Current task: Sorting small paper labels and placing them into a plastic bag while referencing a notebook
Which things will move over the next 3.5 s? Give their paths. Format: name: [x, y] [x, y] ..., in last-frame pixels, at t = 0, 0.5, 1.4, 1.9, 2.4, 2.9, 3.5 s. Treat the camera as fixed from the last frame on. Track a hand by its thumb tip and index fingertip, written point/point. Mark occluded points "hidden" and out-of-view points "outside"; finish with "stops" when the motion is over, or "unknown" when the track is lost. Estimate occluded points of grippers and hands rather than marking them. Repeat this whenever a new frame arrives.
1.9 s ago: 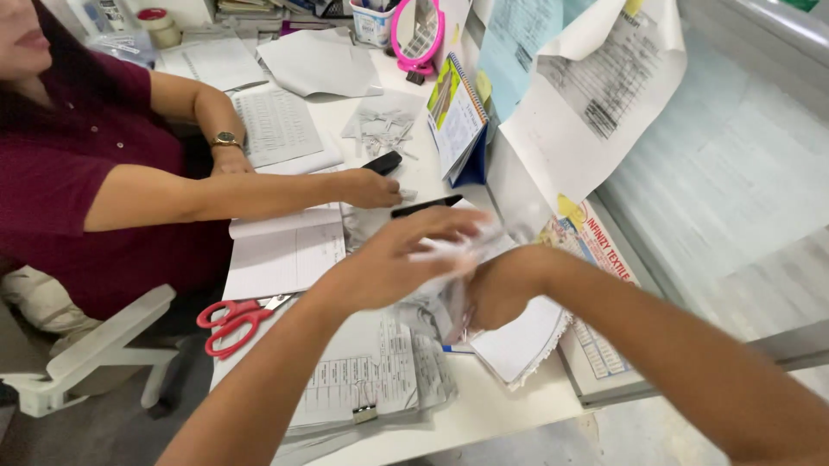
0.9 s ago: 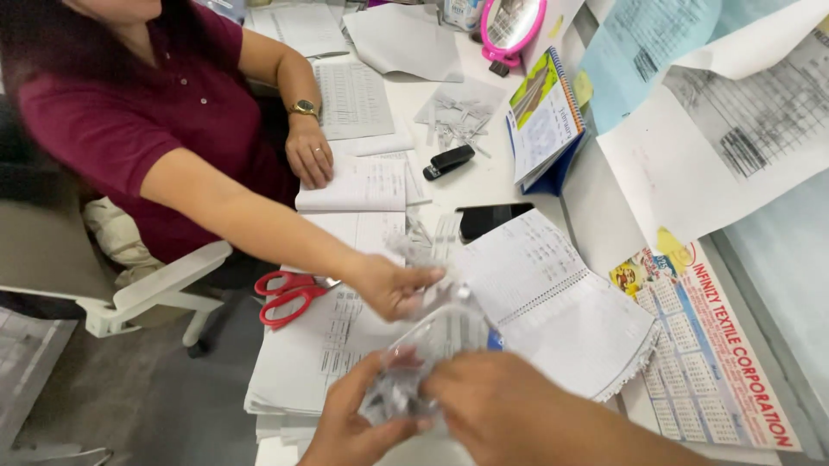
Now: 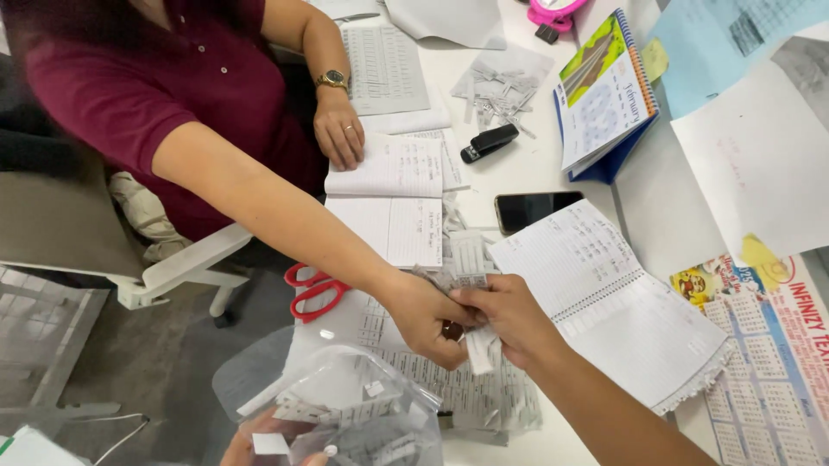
clear plastic bag of labels: [347, 414] [491, 344] [541, 368] [500, 372] [267, 426] [374, 382] [521, 386]
bunch of paper labels: [474, 298] [695, 261] [596, 404] hidden hidden hidden hidden
single paper label strip: hidden hidden hidden [456, 243] [456, 243] [519, 262] hidden
left hand: [329, 447]/[296, 404] [469, 347]/[448, 303] [533, 361]/[521, 310] [472, 379]/[453, 331] outside/[260, 449] [354, 418]/[315, 364] [523, 398]/[503, 332]
right hand: [453, 294]/[451, 297] [641, 245]/[631, 254] [561, 314]/[597, 311] [673, 299]/[570, 309] [549, 267]/[527, 259] [553, 275]/[531, 278] [574, 367]/[560, 366]

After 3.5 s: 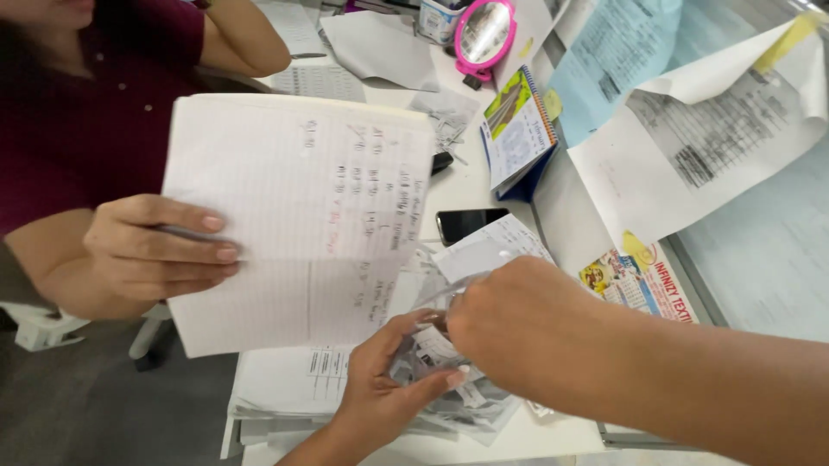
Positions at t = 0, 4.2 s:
clear plastic bag of labels: [456, 362] outside
red spiral notebook: [499, 252] [661, 251]
right hand: [496, 339]/[485, 342] [704, 280]/[711, 281]

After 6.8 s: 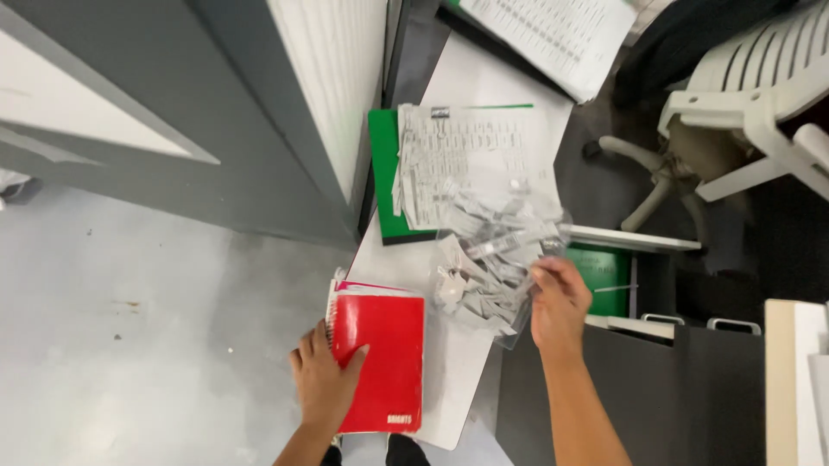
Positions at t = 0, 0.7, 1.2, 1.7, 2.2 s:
clear plastic bag of labels: [495, 259] [487, 356] [436, 334] [455, 356] hidden
pink spiral notebook: [356, 286] [332, 417] stops
left hand: [367, 347]/[325, 322] [442, 324]/[445, 309] [423, 340]/[427, 303] [433, 336]/[444, 316] unknown
right hand: [536, 270]/[541, 266] [490, 404]/[485, 383] [421, 375]/[419, 339] [438, 431]/[409, 345] outside

